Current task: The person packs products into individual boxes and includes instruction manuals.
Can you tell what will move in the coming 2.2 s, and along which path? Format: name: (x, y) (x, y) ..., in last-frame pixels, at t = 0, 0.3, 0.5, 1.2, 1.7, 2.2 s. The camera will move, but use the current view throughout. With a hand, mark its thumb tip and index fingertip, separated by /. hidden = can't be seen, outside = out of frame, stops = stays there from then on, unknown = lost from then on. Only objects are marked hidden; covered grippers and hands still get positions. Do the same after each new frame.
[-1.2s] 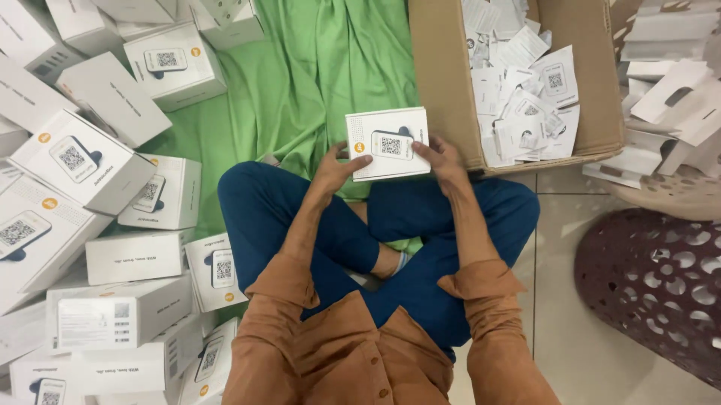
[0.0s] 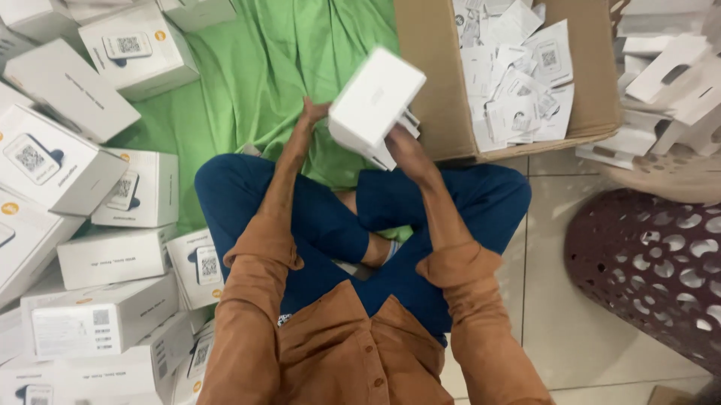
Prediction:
white product box with hinged lid: (377, 110) (345, 111) (349, 113) (360, 129) (362, 112) (369, 107)
white cardboard insert: hidden (360, 127) (360, 128) (359, 153) (368, 135) (406, 141)
left hand: (309, 100)/(330, 98) (304, 105)/(291, 90) (327, 115)/(288, 84) (354, 155)/(327, 100) (353, 143)/(328, 94) (394, 161)/(371, 109)
right hand: (387, 126)/(370, 111) (366, 101)/(359, 78) (373, 125)/(381, 94) (371, 166)/(376, 117) (385, 124)/(391, 116) (406, 201)/(437, 129)

